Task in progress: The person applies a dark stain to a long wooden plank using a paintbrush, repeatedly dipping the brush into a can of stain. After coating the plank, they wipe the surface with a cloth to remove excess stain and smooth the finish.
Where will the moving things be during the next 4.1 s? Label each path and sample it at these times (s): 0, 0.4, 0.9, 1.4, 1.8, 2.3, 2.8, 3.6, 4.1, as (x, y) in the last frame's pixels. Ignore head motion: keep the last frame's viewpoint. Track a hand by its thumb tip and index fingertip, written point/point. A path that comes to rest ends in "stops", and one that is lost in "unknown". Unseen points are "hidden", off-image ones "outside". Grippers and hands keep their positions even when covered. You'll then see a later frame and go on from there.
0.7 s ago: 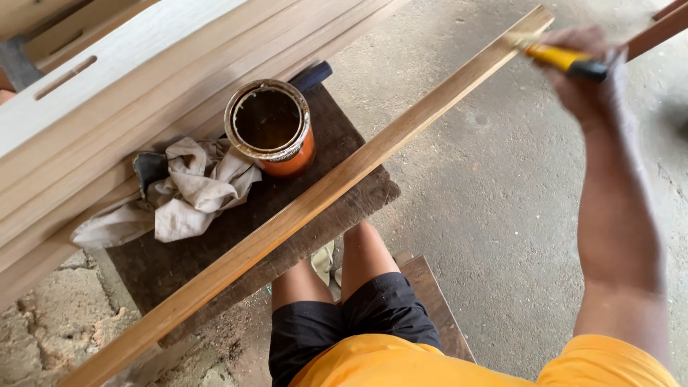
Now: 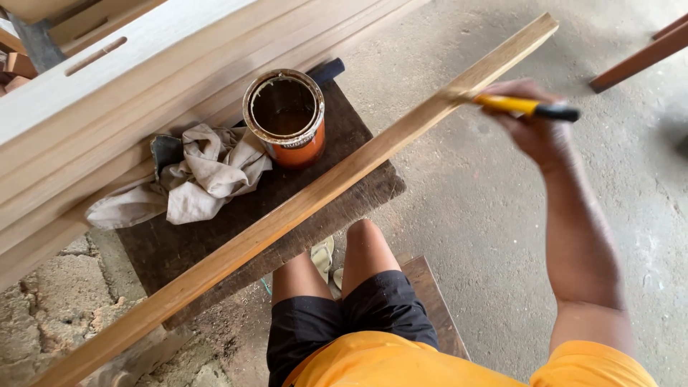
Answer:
long wooden plank: hidden (318, 198) (312, 202) (265, 241) (245, 261) (205, 311) (201, 310) (237, 280) (289, 221)
yellow and black paintbrush: (507, 104) (589, 16) (444, 145) (247, 286) (352, 194) (86, 385) outside outside (394, 217)
right hand: (482, 110)/(485, 96) (555, 16)/(577, 12) (424, 149)/(425, 136) (236, 295)/(224, 287) (339, 204)/(336, 191) outside outside outside (382, 210)/(381, 205)

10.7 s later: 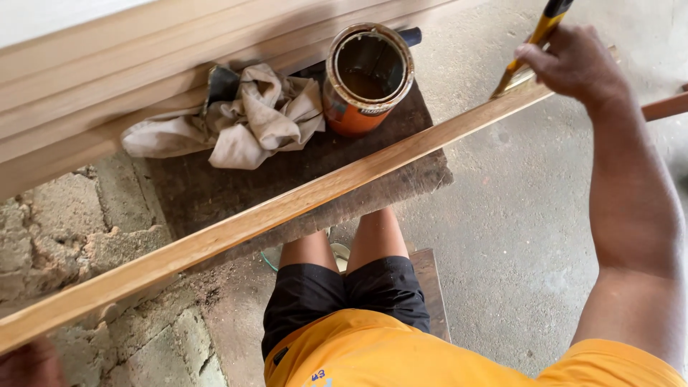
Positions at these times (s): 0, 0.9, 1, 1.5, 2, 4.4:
long wooden plank: (333, 185) (316, 199) (319, 196) (284, 220) (232, 262) hidden
yellow and black paintbrush: (532, 45) (451, 87) (440, 92) (360, 116) (176, 158) (375, 51)
right hand: (518, 49)/(522, 54) (422, 113)/(434, 119) (407, 120)/(420, 129) (308, 163)/(324, 163) (83, 258)/(141, 255) outside/(642, 96)

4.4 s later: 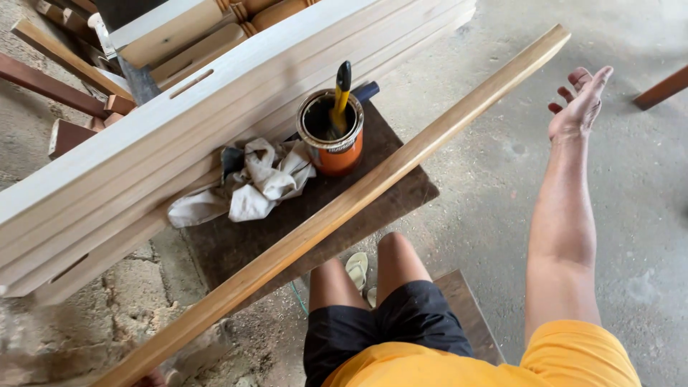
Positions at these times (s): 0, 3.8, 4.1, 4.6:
right hand: (614, 73)/(574, 72) (281, 305)/(284, 329) (277, 308)/(285, 330) (277, 322)/(285, 313)

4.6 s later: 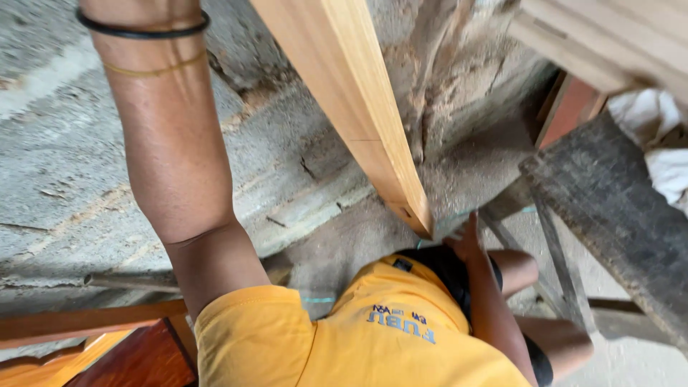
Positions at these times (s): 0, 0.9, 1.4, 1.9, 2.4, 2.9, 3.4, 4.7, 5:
long wooden plank: (338, 64) (324, 139) (332, 140) (340, 139) (349, 139) (349, 130) (351, 126) (333, 108) (328, 109)
right hand: (477, 209)/(473, 215) (483, 224)/(459, 227) (482, 225)/(457, 230) (477, 220)/(456, 225) (347, 136)/(354, 95) (351, 99)/(358, 82) (370, 97)/(358, 76) (384, 63)/(401, 73) (407, 94)/(399, 77)

